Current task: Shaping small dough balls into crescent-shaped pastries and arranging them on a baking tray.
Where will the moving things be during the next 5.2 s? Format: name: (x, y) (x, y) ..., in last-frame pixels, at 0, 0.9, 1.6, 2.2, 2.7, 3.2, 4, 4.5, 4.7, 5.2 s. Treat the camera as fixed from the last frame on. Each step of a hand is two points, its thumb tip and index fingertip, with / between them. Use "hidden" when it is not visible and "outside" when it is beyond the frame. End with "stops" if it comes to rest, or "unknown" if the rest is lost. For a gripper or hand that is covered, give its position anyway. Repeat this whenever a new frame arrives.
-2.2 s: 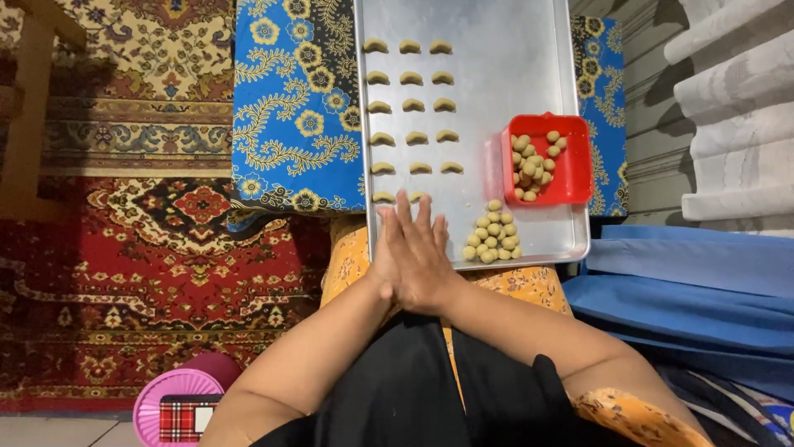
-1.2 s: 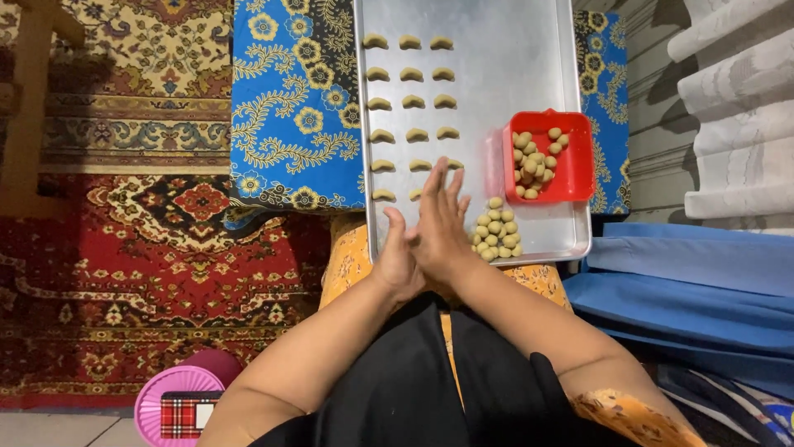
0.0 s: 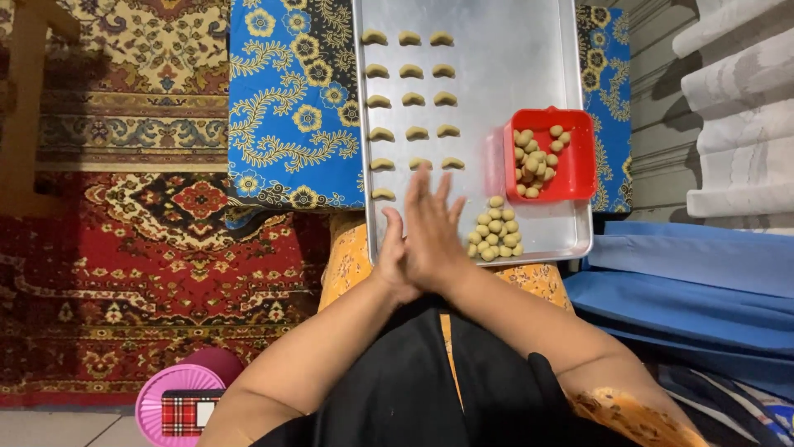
crescent-shaped dough piece: hidden hidden hidden hidden hidden (411, 242) (439, 209) (452, 193) (450, 191) (445, 190)
left hand: (372, 201)/(443, 202) (366, 198)/(434, 195) (365, 207)/(418, 181) (360, 214)/(428, 188) (361, 198)/(428, 182) (354, 200)/(424, 197) (413, 214)/(415, 204) (420, 210)/(414, 216) stops
right hand: (377, 251)/(416, 172) (375, 302)/(395, 206) (380, 301)/(403, 201) (396, 240)/(435, 161) (392, 289)/(407, 194) (417, 241)/(419, 217) (426, 255)/(423, 255) (452, 199)/(455, 188) (449, 196)/(451, 186) (444, 193)/(447, 184)

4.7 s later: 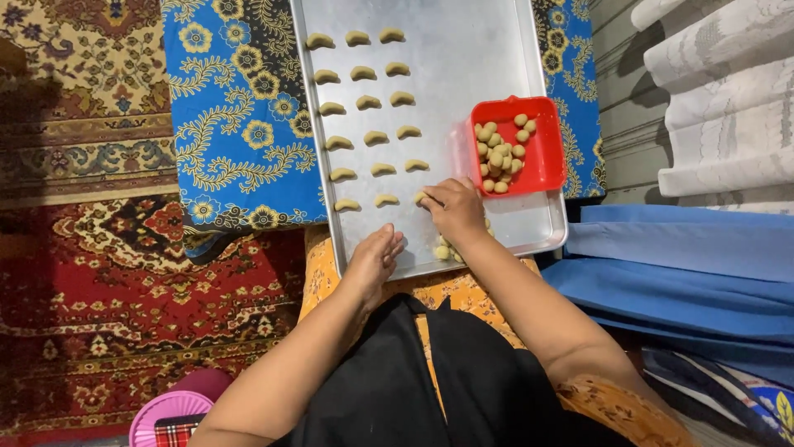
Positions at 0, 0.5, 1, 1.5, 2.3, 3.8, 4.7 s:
left hand: (387, 223)/(386, 229) (386, 222)/(390, 229) (381, 219)/(379, 224) (378, 218)/(374, 223) (380, 220)/(375, 225) (374, 220)/(384, 219) (370, 217)/(381, 216)
right hand: (421, 202)/(422, 191) (417, 198)/(419, 188) (401, 205)/(404, 187) (385, 204)/(384, 195) (383, 175)/(382, 164) (422, 200)/(423, 189) (414, 203)/(419, 187)

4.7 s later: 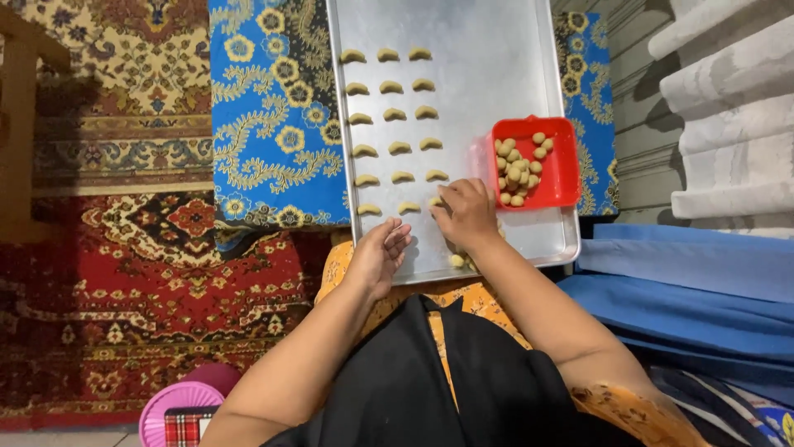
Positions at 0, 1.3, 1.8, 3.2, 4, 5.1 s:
left hand: (390, 219)/(399, 220) (388, 215)/(397, 215) (372, 215)/(402, 219) (357, 204)/(403, 200) (365, 203)/(408, 210) (374, 220)/(419, 219)
right hand: (432, 209)/(437, 193) (463, 230)/(467, 225) (372, 263)/(375, 251) (367, 289)/(371, 231) (390, 217)/(407, 175) (371, 268)/(386, 204)

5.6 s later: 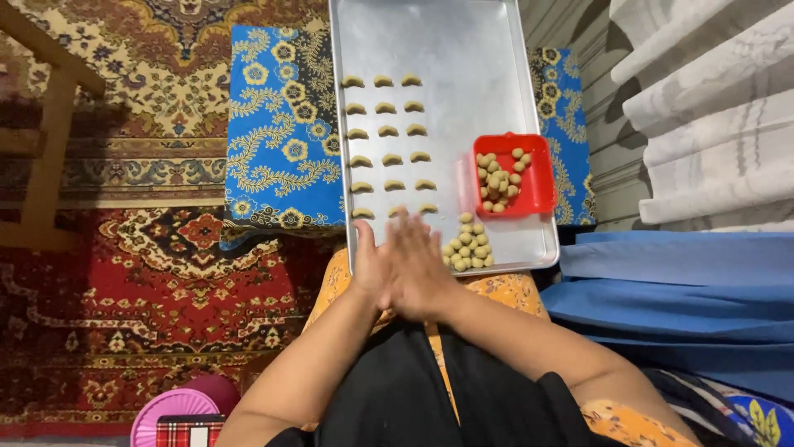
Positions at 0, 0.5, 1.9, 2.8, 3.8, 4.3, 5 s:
left hand: (353, 219)/(411, 227) (381, 226)/(454, 229) (373, 220)/(450, 222) (372, 200)/(433, 195) (373, 209)/(447, 223) (370, 211)/(435, 211) (376, 263)/(411, 189)
right hand: (379, 302)/(389, 222) (399, 253)/(430, 186) (395, 249)/(434, 183) (388, 292)/(413, 205) (402, 244)/(437, 177) (391, 267)/(410, 185) (393, 282)/(415, 197)

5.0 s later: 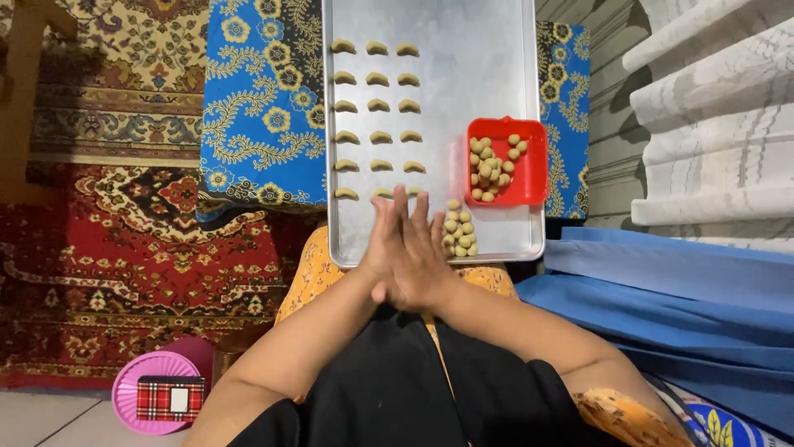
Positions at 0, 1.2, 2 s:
left hand: (369, 256)/(412, 179) (363, 200)/(435, 209) (370, 198)/(426, 197)
right hand: (385, 275)/(415, 186) (386, 252)/(430, 177) (403, 222)/(434, 164)

